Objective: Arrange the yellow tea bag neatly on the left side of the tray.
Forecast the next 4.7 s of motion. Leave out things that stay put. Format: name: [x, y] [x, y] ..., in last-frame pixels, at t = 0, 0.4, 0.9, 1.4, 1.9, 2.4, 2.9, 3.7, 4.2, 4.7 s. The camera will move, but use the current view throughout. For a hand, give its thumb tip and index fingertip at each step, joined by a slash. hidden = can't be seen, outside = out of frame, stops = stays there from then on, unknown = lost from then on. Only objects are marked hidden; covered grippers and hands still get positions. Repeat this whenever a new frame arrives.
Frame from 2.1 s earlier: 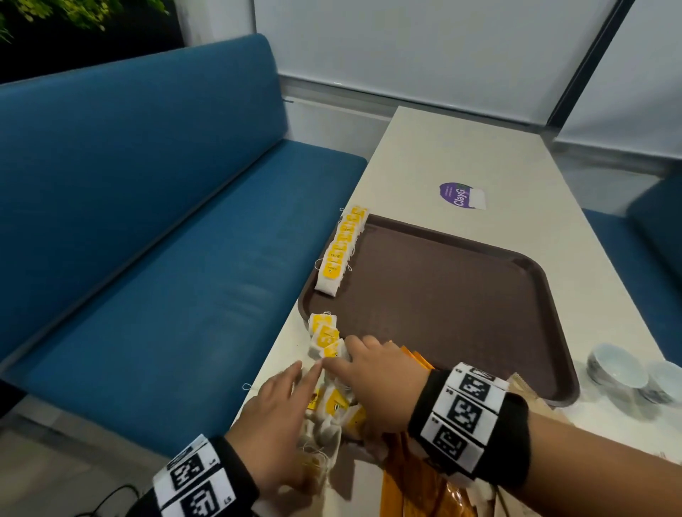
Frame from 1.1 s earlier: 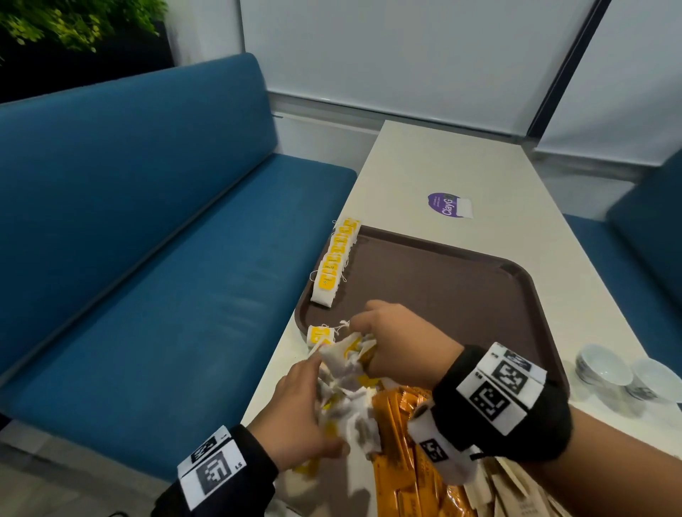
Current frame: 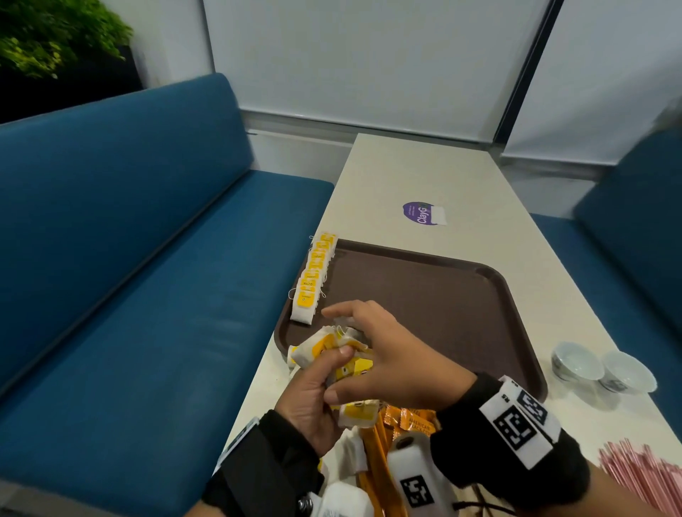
bunch of yellow tea bags: [341, 368] [354, 372] [355, 382] [347, 382] [293, 380] [260, 376] [268, 375] [280, 373] [239, 367] [246, 373]
yellow tea bag: hidden [355, 317] [364, 321] [384, 297] [348, 289] [304, 317] [298, 311] [298, 307] hidden hidden
yellow tea bag: hidden hidden hidden hidden hidden hidden hidden [323, 316] [299, 313] [297, 320]
yellow tea bag: hidden [360, 416] [354, 430] [343, 428] [290, 426] [256, 419] [266, 418] [280, 416] [242, 410] [250, 416]
left hand: [352, 350]/[365, 337] [368, 354]/[371, 340] [366, 383]/[376, 350] [354, 381]/[365, 344] [290, 383]/[312, 348] [250, 393]/[277, 343] unknown
right hand: [320, 392]/[315, 305] [365, 325]/[360, 301] [370, 326]/[370, 331] [390, 294]/[384, 291] [354, 279]/[354, 282] [307, 305]/[306, 308] [304, 298]/[309, 297] [322, 317]/[332, 315] [300, 313]/[305, 305] [297, 325]/[300, 312]

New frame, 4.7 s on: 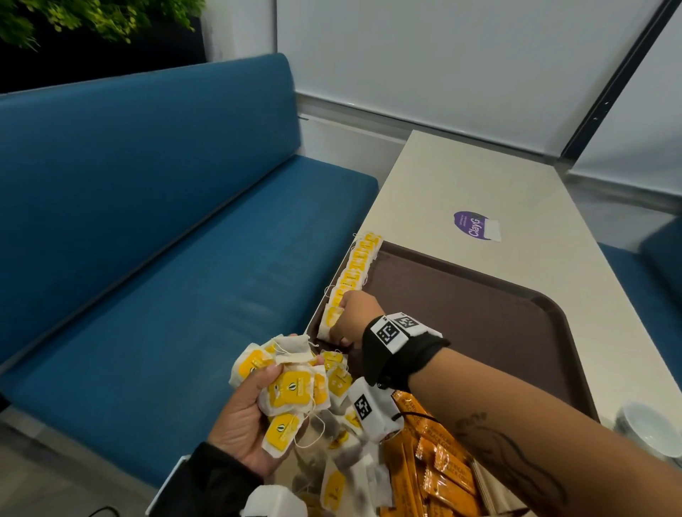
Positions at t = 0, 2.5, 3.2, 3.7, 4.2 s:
bunch of yellow tea bags: [282, 384] [282, 384] [301, 387] [285, 401] [286, 395]
yellow tea bag: hidden hidden hidden [336, 380] [345, 410]
yellow tea bag: [280, 433] [281, 428] [299, 432] [282, 449] [284, 441]
left hand: [284, 406]/[316, 344] [280, 388]/[305, 337] [300, 398]/[323, 341] [280, 413]/[306, 348] [284, 409]/[307, 345]
right hand: [332, 328]/[336, 315] [327, 312]/[341, 311] [341, 330]/[352, 336] [336, 373]/[346, 357] [352, 405]/[346, 394]

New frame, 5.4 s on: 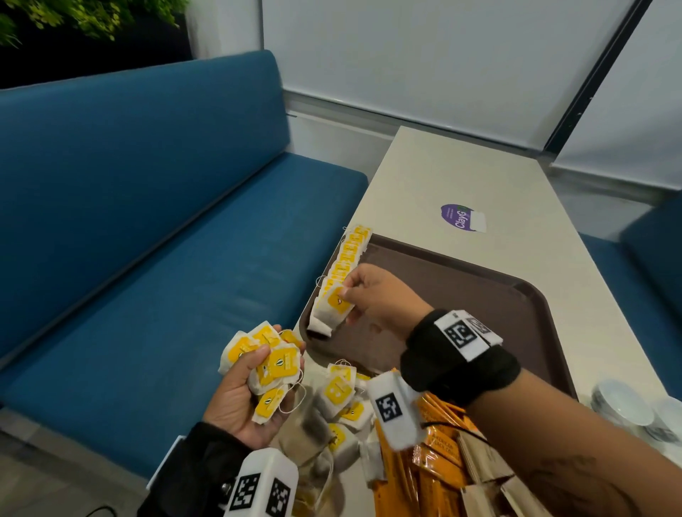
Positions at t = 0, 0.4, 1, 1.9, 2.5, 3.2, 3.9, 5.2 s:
bunch of yellow tea bags: [266, 362] [258, 363] [294, 350] [326, 321] [322, 308] [324, 309] [345, 335] [335, 330]
yellow tea bag: [335, 304] [320, 323] [329, 319] hidden hidden hidden hidden hidden
yellow tea bag: hidden hidden hidden [395, 235] [374, 242] [377, 237] [377, 237] hidden
yellow tea bag: hidden hidden hidden hidden hidden hidden [359, 290] [374, 244]
yellow tea bag: hidden hidden hidden hidden hidden hidden [334, 307] [323, 298]
yellow tea bag: hidden hidden hidden [335, 328] [329, 315] [330, 315] [353, 342] [341, 336]
yellow tea bag: [269, 404] [262, 404] [298, 388] [330, 360] [326, 342] [328, 345] [345, 376] [334, 367]
left hand: [265, 369]/[286, 319] [255, 373]/[277, 320] [299, 356]/[320, 320] [336, 300]/[356, 308] [335, 294]/[346, 292] [337, 295]/[347, 290] [359, 313]/[370, 313] [344, 311]/[358, 300]
right hand: [338, 290]/[342, 292] [300, 319]/[317, 318] [318, 294]/[342, 311] [400, 246]/[403, 238] [375, 245]/[380, 236] [381, 238]/[387, 227] [362, 290]/[370, 288] [382, 239]/[381, 236]

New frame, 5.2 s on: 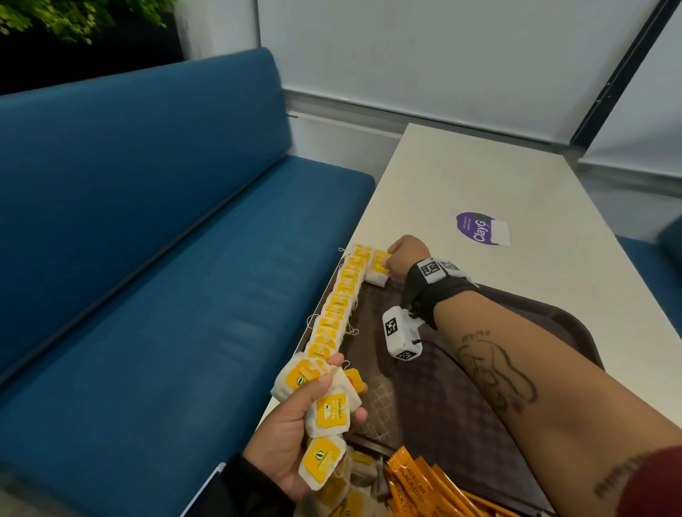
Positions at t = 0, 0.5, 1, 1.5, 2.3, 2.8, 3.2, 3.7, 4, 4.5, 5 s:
bunch of yellow tea bags: [323, 403] [352, 430] [344, 446] [317, 397] [321, 393] [331, 419] [319, 432] [325, 426] [324, 414] [324, 403] [314, 400]
yellow tea bag: [300, 376] [329, 399] [367, 343] [382, 273] [379, 280] [379, 280] [379, 280] [379, 280] [379, 280] hidden hidden
yellow tea bag: hidden hidden hidden hidden hidden hidden hidden [345, 422] [362, 407] [391, 278] [373, 276]
yellow tea bag: [331, 411] [360, 431] [348, 449] [321, 401] [325, 395] [333, 419] [325, 434] [330, 426] [330, 415] [331, 408] [320, 406]
yellow tea bag: [321, 459] [347, 481] [331, 502] [309, 444] [313, 440] [319, 472] [310, 494] [325, 478] [325, 461] [322, 453] [311, 449]
left hand: [334, 379]/[354, 357] [373, 393]/[388, 385] [360, 415]/[373, 388] [326, 368]/[341, 349] [332, 364]/[346, 343] [345, 385]/[363, 357] [334, 396]/[357, 360] [338, 383]/[355, 361] [335, 377]/[348, 350] [335, 373]/[347, 347] [324, 370]/[337, 345]
right hand: [387, 262]/[386, 257] [327, 369]/[336, 361] [367, 331]/[378, 321] [393, 270]/[393, 268] [388, 262]/[392, 250] [347, 369]/[358, 370] [343, 411]/[344, 397] [339, 425]/[337, 398] [352, 400]/[362, 389] [389, 271]/[397, 267] [380, 271]/[381, 264]

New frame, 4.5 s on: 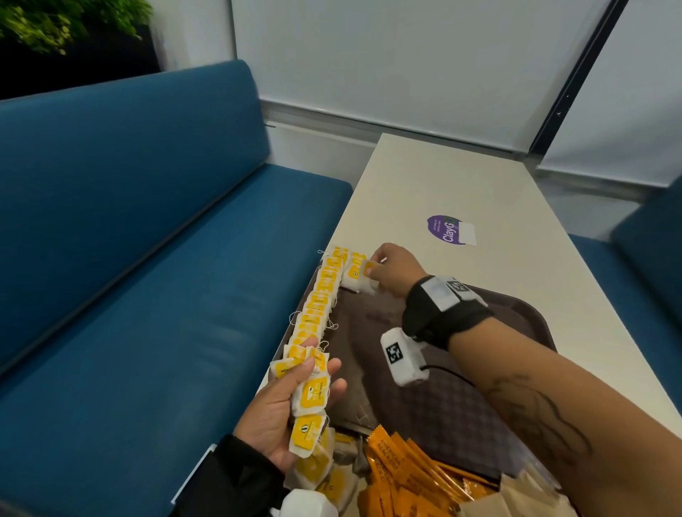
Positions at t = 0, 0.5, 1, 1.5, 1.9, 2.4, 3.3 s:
bunch of yellow tea bags: [307, 388] [298, 386] [306, 389] [311, 396] [305, 390] [311, 405] [302, 394]
yellow tea bag: [365, 274] [350, 274] [352, 273] [352, 273] [352, 273] [352, 273] hidden
yellow tea bag: hidden hidden hidden [319, 364] [317, 356] [335, 359] [350, 277]
yellow tea bag: [306, 433] [296, 430] [304, 433] [309, 440] [300, 437] [310, 447] [301, 435]
left hand: [316, 360]/[327, 338] [306, 358]/[318, 336] [316, 360]/[327, 339] [319, 365]/[332, 343] [309, 356]/[330, 338] [313, 359]/[334, 363] [307, 356]/[324, 357]
right hand: [365, 270]/[372, 265] [357, 271]/[358, 264] [341, 286]/[358, 276] [360, 273]/[364, 270] [344, 290]/[347, 285] [333, 362]/[345, 356] [345, 262]/[356, 257]

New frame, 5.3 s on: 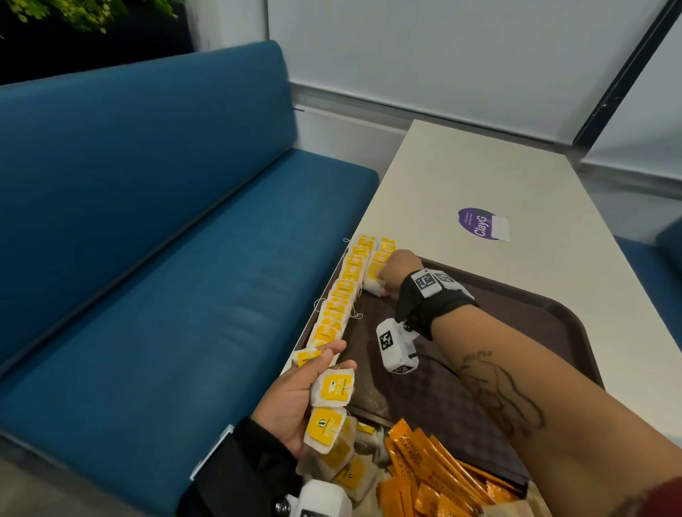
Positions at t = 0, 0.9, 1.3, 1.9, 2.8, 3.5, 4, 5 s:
bunch of yellow tea bags: [328, 392] [336, 403] [330, 413] [320, 402] [316, 382] [305, 385] [311, 384] [328, 409]
yellow tea bag: [336, 387] [346, 388] [368, 306] [371, 284] [379, 294] hidden hidden hidden
yellow tea bag: [324, 427] [341, 427] [339, 436] [326, 423] [341, 419] [384, 288] [370, 292] [377, 305]
yellow tea bag: hidden hidden hidden hidden hidden [303, 366] [309, 360] [347, 355]
left hand: [330, 346]/[346, 340] [324, 344]/[355, 349] [319, 346]/[343, 354] [311, 341]/[335, 346] [306, 331]/[335, 332] [300, 340]/[330, 344] [311, 348]/[338, 339] [340, 382]/[348, 371]
right hand: [377, 275]/[381, 270] [342, 390]/[351, 382] [375, 312]/[381, 306] [377, 292]/[381, 291] [337, 435]/[351, 411] [387, 283]/[395, 286] [367, 288]/[377, 294] [347, 359]/[361, 356]

